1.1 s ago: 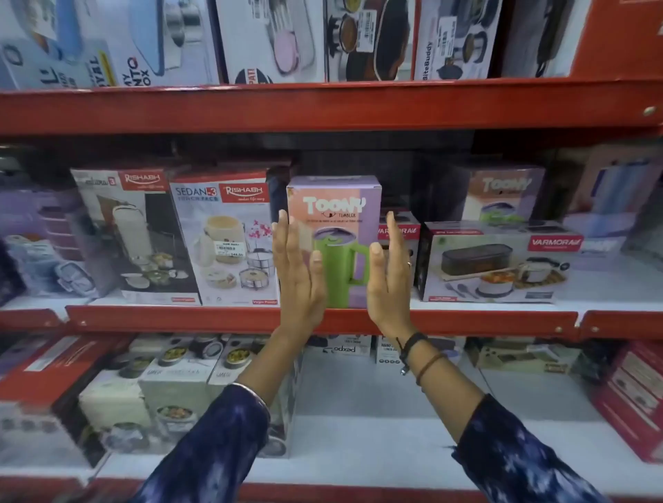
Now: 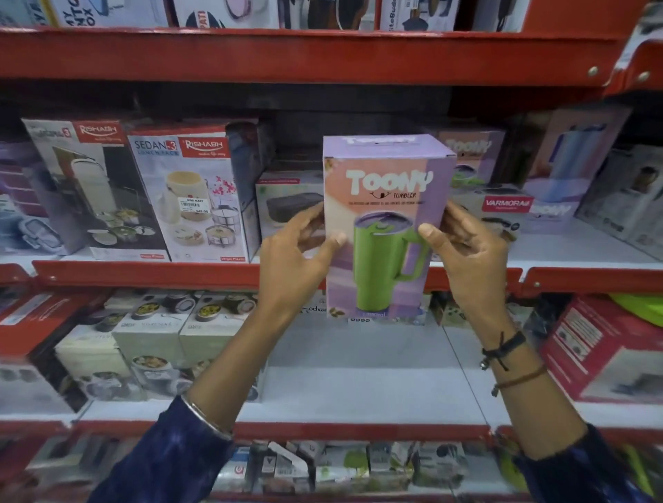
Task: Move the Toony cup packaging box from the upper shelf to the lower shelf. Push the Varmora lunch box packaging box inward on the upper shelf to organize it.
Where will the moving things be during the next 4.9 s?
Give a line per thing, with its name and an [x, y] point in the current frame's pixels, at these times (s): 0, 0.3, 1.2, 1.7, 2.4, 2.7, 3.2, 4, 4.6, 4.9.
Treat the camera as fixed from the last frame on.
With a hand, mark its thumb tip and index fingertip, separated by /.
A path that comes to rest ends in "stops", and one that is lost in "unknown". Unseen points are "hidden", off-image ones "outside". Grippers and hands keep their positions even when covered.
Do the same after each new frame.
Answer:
purple Toony green tumbler box: [382, 232] [395, 302] [381, 358] stops
white Varmora lunch box carton: [493, 215] [493, 215] [493, 215] [493, 215] [500, 200] [457, 231] [411, 257] [321, 219] [318, 228] [318, 228]
left hand: [344, 233]/[327, 203] [360, 314]/[345, 281] [352, 373]/[349, 352] [393, 265]/[390, 246] [374, 224]/[366, 210] [337, 242]/[331, 226] [311, 264]/[306, 249] [291, 243]/[264, 208] [304, 268]/[302, 257] [345, 328]/[344, 318]
right hand: [424, 227]/[439, 196] [430, 310]/[448, 274] [408, 368]/[412, 348] [497, 252]/[510, 235] [536, 228]/[539, 211] [511, 245]/[513, 231] [486, 262]/[487, 248] [378, 230]/[388, 214] [385, 248]/[398, 233] [433, 319]/[436, 308]

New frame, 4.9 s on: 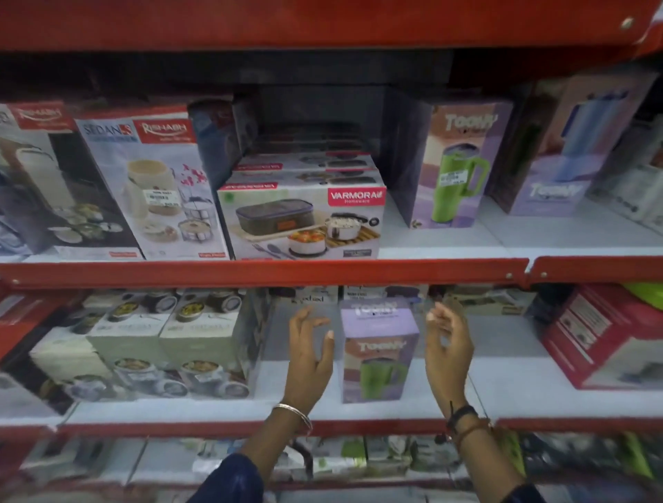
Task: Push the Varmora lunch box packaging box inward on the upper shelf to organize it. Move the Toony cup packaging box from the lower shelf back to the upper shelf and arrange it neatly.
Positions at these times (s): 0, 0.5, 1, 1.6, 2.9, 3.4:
purple Toony green tumbler box: [377, 356] [377, 356] [388, 345] [405, 302] [482, 188] [481, 187]
left hand: [334, 330]/[334, 318] [352, 384]/[342, 346] [343, 372]/[338, 344] [352, 301]/[352, 285] [440, 206]/[436, 179] [440, 203]/[434, 180]
right hand: [431, 316]/[434, 303] [411, 368]/[411, 347] [431, 364]/[432, 343] [453, 298]/[455, 274] [515, 203]/[526, 181] [512, 200]/[522, 178]

